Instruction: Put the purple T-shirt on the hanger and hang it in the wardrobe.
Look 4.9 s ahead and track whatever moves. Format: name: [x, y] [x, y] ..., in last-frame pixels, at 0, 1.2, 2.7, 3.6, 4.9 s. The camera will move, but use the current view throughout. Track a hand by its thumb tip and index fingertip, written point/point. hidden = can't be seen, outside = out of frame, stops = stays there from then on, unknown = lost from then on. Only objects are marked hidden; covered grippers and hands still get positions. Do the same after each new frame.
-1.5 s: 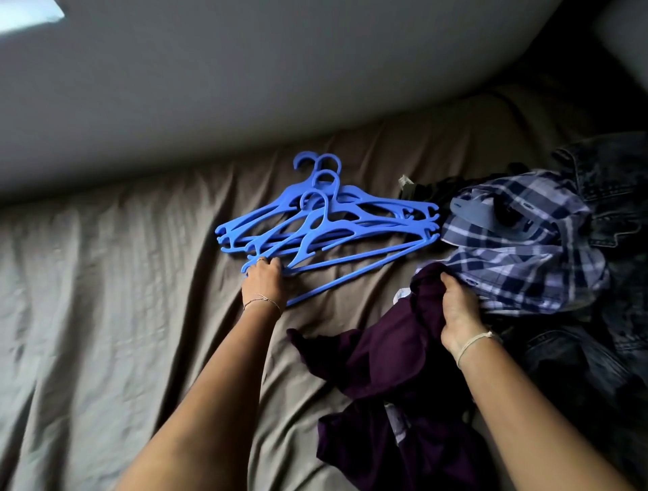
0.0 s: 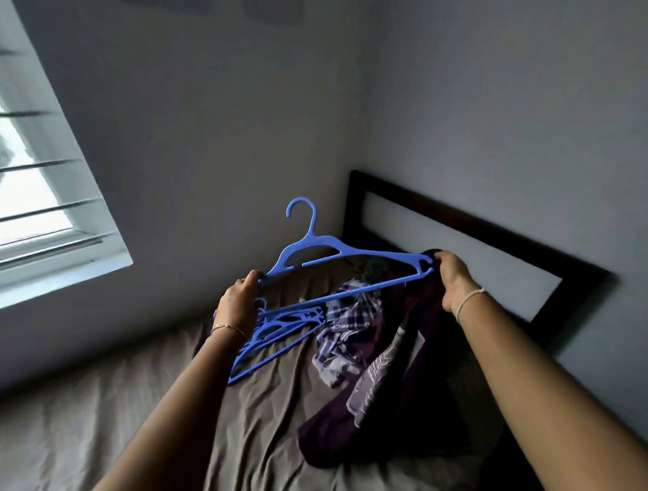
purple T-shirt with tree print: [395, 375] [462, 437] [499, 396] [528, 405] [479, 408]
blue plastic hanger: [319, 258] [402, 275] [488, 203] [542, 236] [543, 288]
left hand: [252, 298]/[262, 277] [314, 319]/[324, 296] [457, 288]/[431, 314] [419, 308]/[425, 310] [437, 266]/[415, 268]
right hand: [428, 259]/[419, 262] [463, 256]/[467, 287] [538, 223]/[546, 253] [596, 258]/[596, 274] [593, 309]/[596, 302]

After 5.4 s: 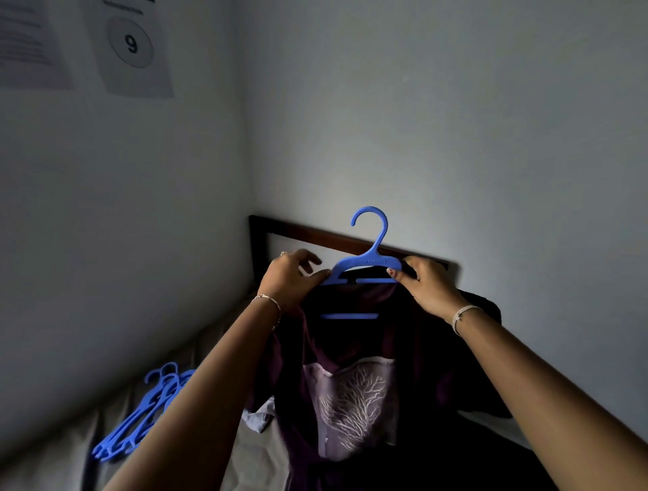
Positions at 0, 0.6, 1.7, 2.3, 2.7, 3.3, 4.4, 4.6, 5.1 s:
purple T-shirt with tree print: [354, 395] [357, 385] [322, 379] [344, 408] [333, 475] outside hidden hidden hidden
blue plastic hanger: [367, 265] [362, 246] [317, 225] [325, 229] [300, 273] outside hidden hidden hidden
left hand: [330, 272]/[320, 268] [339, 250]/[335, 244] [294, 221]/[289, 224] [264, 246]/[250, 237] [225, 310]/[216, 306] outside unknown
right hand: [388, 269]/[396, 277] [416, 226]/[434, 252] [385, 252]/[387, 253] [404, 252]/[404, 257] [386, 299]/[388, 296] [158, 420]/[196, 398] unknown

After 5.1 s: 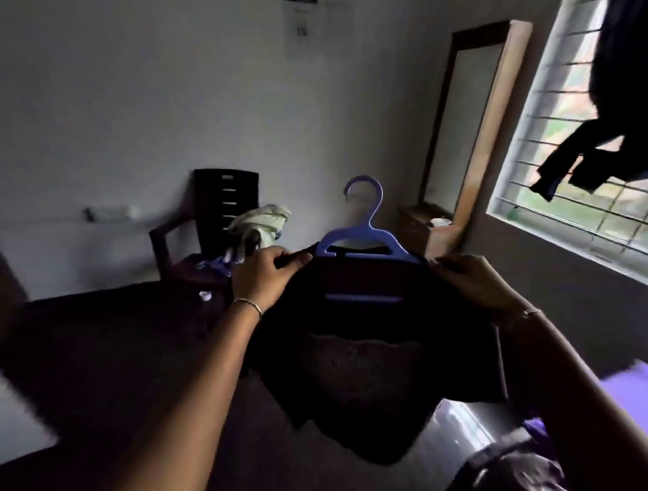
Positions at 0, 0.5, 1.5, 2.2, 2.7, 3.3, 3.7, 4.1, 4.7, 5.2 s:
purple T-shirt with tree print: [362, 364] [66, 362] outside hidden hidden hidden hidden hidden hidden hidden
blue plastic hanger: [362, 236] [73, 237] hidden hidden hidden hidden hidden hidden hidden hidden
left hand: [313, 252]/[292, 267] outside unknown
right hand: [429, 265]/[428, 277] [154, 252]/[147, 250] outside unknown

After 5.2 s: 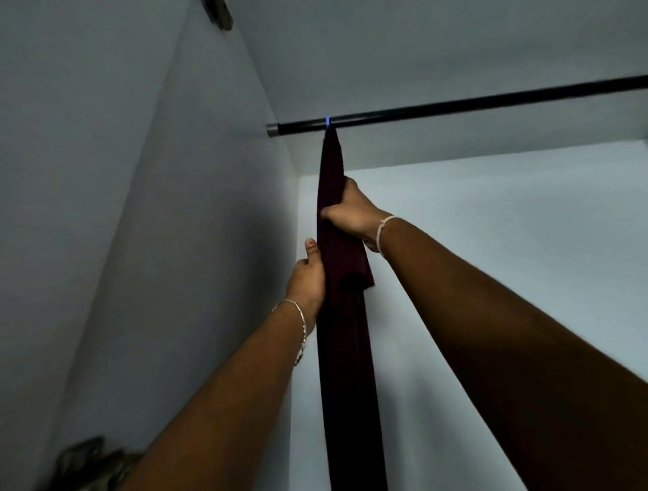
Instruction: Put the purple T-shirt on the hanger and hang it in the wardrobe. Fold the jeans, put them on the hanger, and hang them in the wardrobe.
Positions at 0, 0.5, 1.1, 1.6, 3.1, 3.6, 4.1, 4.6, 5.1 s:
purple T-shirt with tree print: [344, 304] [385, 385] [500, 414] outside hidden hidden hidden hidden hidden
left hand: [309, 227]/[330, 260] [340, 308]/[337, 346] outside unknown
right hand: [319, 216]/[332, 190] [375, 342]/[368, 285] outside unknown

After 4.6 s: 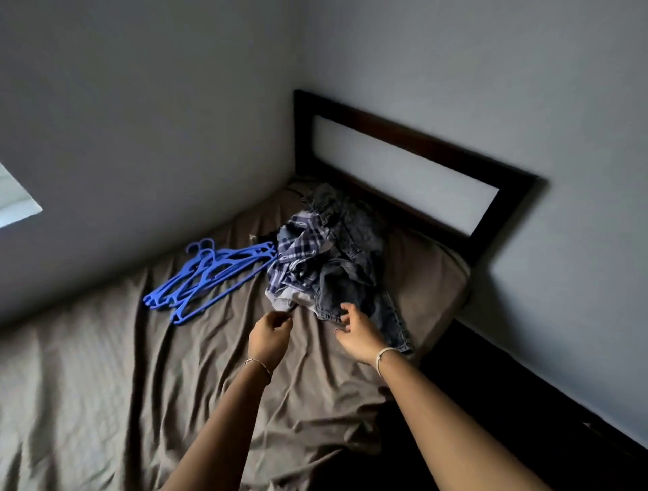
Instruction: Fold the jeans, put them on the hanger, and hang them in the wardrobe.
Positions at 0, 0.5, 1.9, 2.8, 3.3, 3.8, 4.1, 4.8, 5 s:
dark grey jeans: [352, 265] [352, 265] [350, 248] [366, 180] [356, 178] [343, 176] [319, 176] [181, 192] [164, 214]
left hand: [289, 321]/[293, 318] [322, 245]/[322, 246] [333, 223]/[330, 225] [332, 185]/[304, 161] unknown
right hand: [333, 331]/[339, 307] [362, 259]/[366, 246] [346, 186]/[345, 188] outside unknown

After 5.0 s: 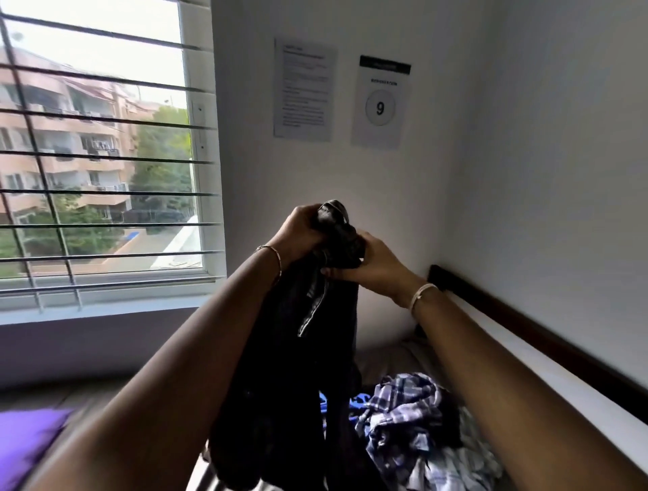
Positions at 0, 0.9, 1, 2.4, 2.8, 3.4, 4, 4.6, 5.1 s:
dark grey jeans: [299, 354] [330, 335] [336, 334] [453, 333] [445, 339] [426, 343] [403, 332] [349, 308] [341, 293]
left hand: [340, 237]/[341, 229] [311, 325]/[285, 300] [306, 354]/[281, 316] [412, 330]/[389, 338] [384, 327]/[376, 318] [359, 255]/[350, 246] [350, 209]/[330, 205] [334, 219]/[329, 221] [340, 200]/[347, 189]
right hand: [322, 272]/[334, 244] [369, 209]/[367, 207] [376, 199]/[373, 198] [498, 180]/[505, 174] [506, 185]/[514, 183] [537, 203]/[546, 211] [514, 167]/[523, 181] [385, 219]/[379, 218] [357, 197]/[356, 210]

